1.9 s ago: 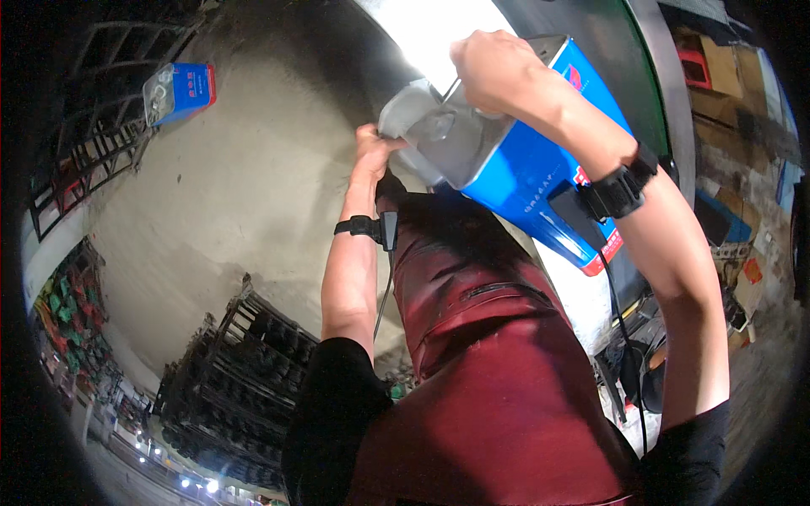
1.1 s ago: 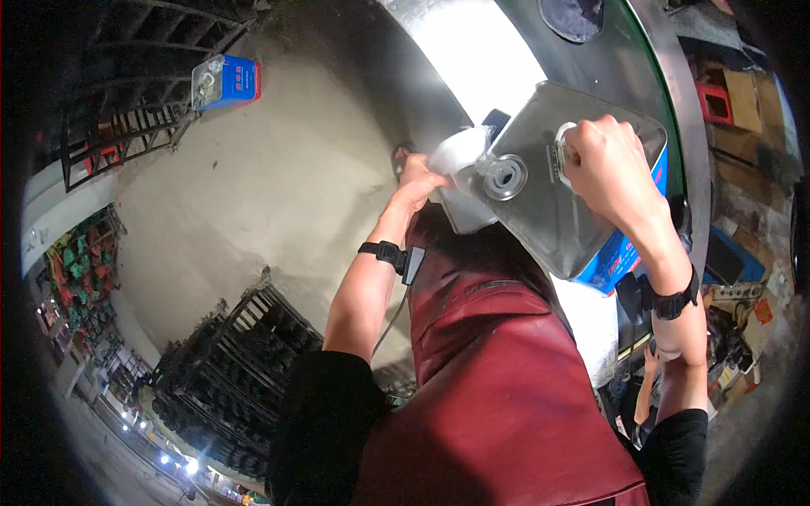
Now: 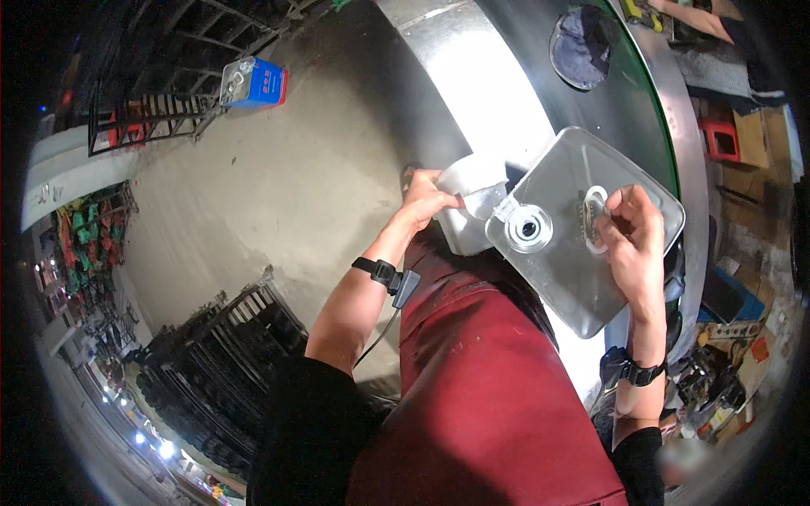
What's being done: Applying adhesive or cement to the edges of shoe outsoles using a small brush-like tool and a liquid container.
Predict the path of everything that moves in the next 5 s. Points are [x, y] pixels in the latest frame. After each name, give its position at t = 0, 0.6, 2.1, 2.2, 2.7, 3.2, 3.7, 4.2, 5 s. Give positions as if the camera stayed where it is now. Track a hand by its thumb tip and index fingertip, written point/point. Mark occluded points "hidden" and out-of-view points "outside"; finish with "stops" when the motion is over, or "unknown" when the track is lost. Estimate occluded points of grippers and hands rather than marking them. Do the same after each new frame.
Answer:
blue square metal can: [585, 231] [591, 233] [301, 42] [307, 40] [322, 30] stops
white plastic glue dispenser: [472, 202] [472, 206] [193, 119] [192, 117] [202, 102] [204, 90] [207, 82] [217, 66] [218, 85]
small red cap: hidden hidden outside outside outside outside outside outside [294, 13]
left hand: [459, 202]/[461, 183] [462, 204]/[463, 181] [188, 130]/[187, 125] [186, 129]/[184, 125] [195, 113]/[193, 111] [194, 101]/[193, 96] [191, 95]/[189, 95] [209, 77]/[206, 76] [218, 92]/[211, 93]
right hand: [606, 222]/[613, 211] [603, 213]/[604, 214] [294, 23]/[294, 21] [302, 24]/[301, 24] [317, 18]/[316, 19] [321, 6]/[327, 5] outside outside [312, 18]/[311, 12]

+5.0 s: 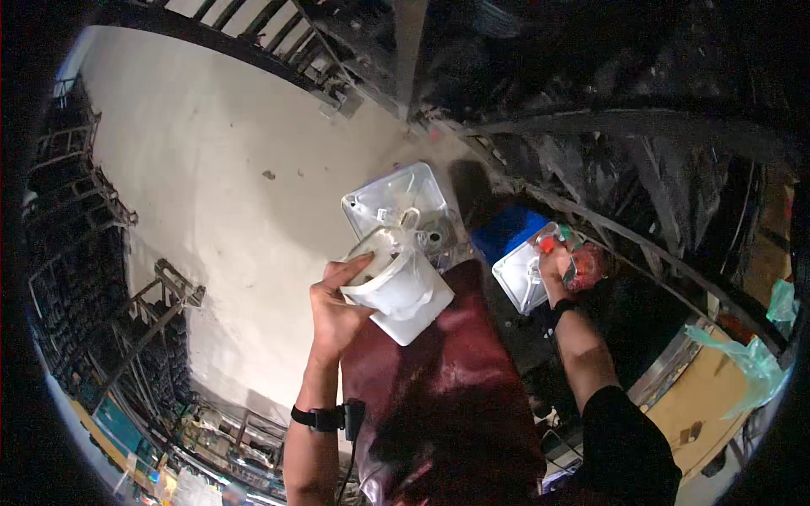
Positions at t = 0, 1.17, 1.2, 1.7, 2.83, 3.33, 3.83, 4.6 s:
white plastic glue dispenser: [396, 285] [337, 381] [321, 393] [194, 483] [212, 482] [227, 486] [224, 485] hidden
left hand: [382, 302]/[372, 258] [297, 425]/[268, 393] [288, 436]/[258, 405] [207, 492]/[196, 480] [292, 494]/[293, 492] [252, 491]/[251, 488] [236, 473]/[237, 468] [192, 399]/[195, 401]
right hand: [537, 247]/[547, 241] [393, 378]/[396, 337] [378, 394]/[380, 352] [204, 500]/[192, 473] [204, 485]/[197, 478] [225, 487]/[217, 486] [233, 480]/[230, 481] [324, 498]/[322, 493]

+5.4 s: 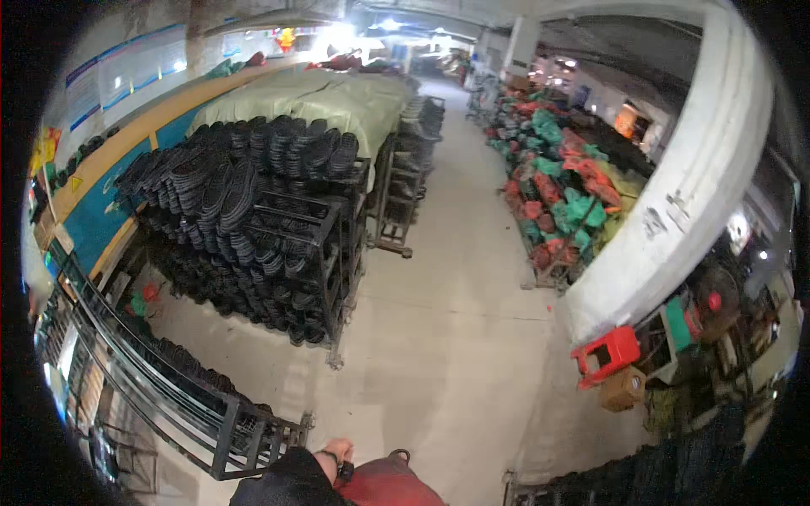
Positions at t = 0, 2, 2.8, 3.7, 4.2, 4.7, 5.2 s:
wheeled rack of black shoes: [408, 177] [443, 129] [475, 126] [490, 155] [493, 148] [495, 162] [496, 169]
left hand: [354, 446]/[351, 451] [414, 151]/[415, 152] [469, 161]/[466, 169] [468, 144]/[474, 148] [463, 129]/[460, 126] [472, 130]/[467, 127] [488, 134]/[485, 134]
right hand: [551, 491]/[548, 488] [446, 173]/[446, 169] [495, 179]/[496, 176] [484, 205]/[484, 207] [483, 197]/[481, 201] [480, 208]/[476, 214] [480, 199]/[477, 201]

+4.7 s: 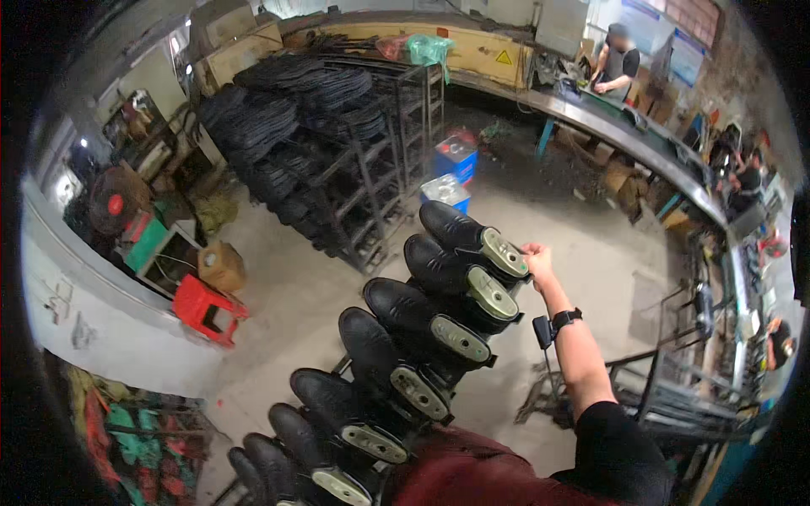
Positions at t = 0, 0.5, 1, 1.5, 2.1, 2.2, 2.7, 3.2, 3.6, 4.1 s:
wheeled rack of black shoes: [386, 367] [398, 342] [441, 298] [535, 265] [623, 227] [634, 225] [669, 241] [684, 255] [718, 231] [725, 234]
left hand: outside [299, 478]/[298, 491] [309, 415]/[301, 429] [423, 343]/[405, 360] [599, 181]/[582, 191] [615, 171]/[600, 179] [644, 204]/[633, 215] [652, 229]/[644, 232] [687, 244]/[682, 244] [683, 307]/[681, 310]
right hand: [518, 251]/[527, 246] [522, 251]/[526, 253] [568, 223]/[575, 226] [652, 221]/[654, 224] [708, 228]/[712, 236] [714, 232]/[718, 240] [735, 262]/[737, 265] [749, 269]/[750, 272] [758, 257]/[756, 260] [731, 364]/[730, 370]

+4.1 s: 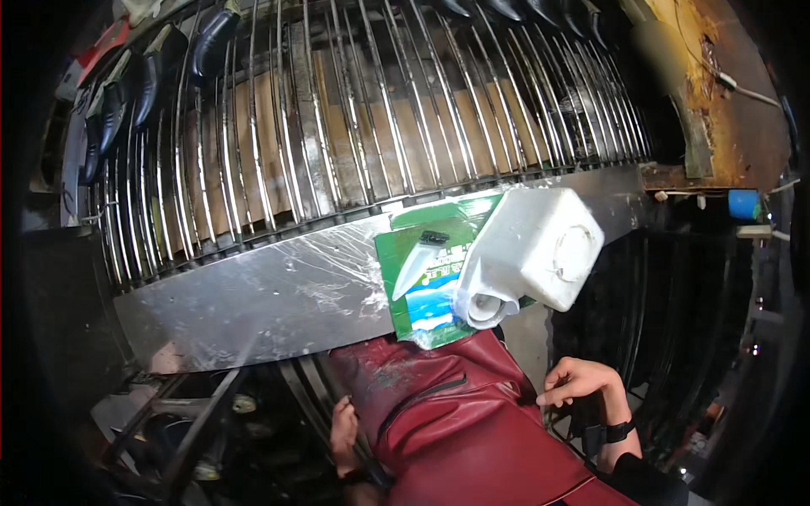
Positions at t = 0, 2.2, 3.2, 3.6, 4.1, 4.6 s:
green and blue printed mat: [437, 272] [437, 272] [437, 272] [437, 272] [432, 270] [468, 318]

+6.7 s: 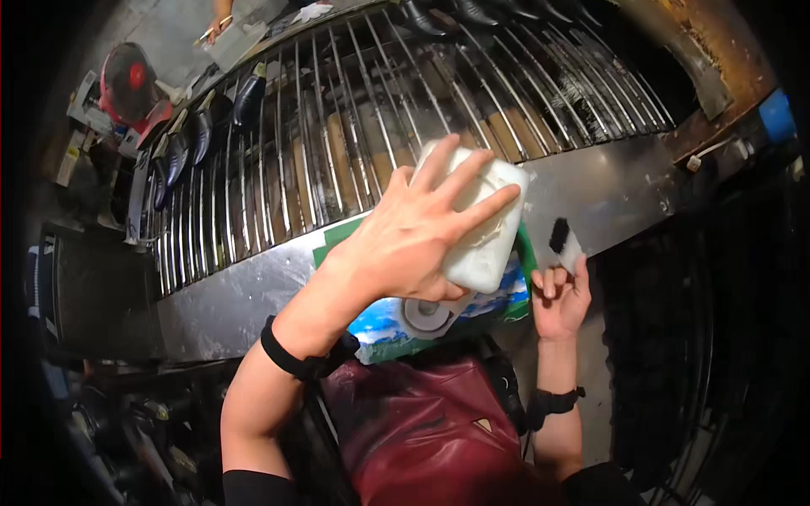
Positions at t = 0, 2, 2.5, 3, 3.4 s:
small white-handled brush: [567, 245] [543, 316] [474, 319] [440, 302] [440, 302]
left hand: [450, 281]/[518, 190] [205, 363]/[214, 374] [282, 375]/[280, 372] [329, 403]/[335, 403] [339, 419]/[341, 418]
right hand: [588, 259]/[571, 267] [566, 313]/[558, 325] [465, 329]/[472, 324] [507, 337]/[514, 339] [484, 348]/[489, 344]

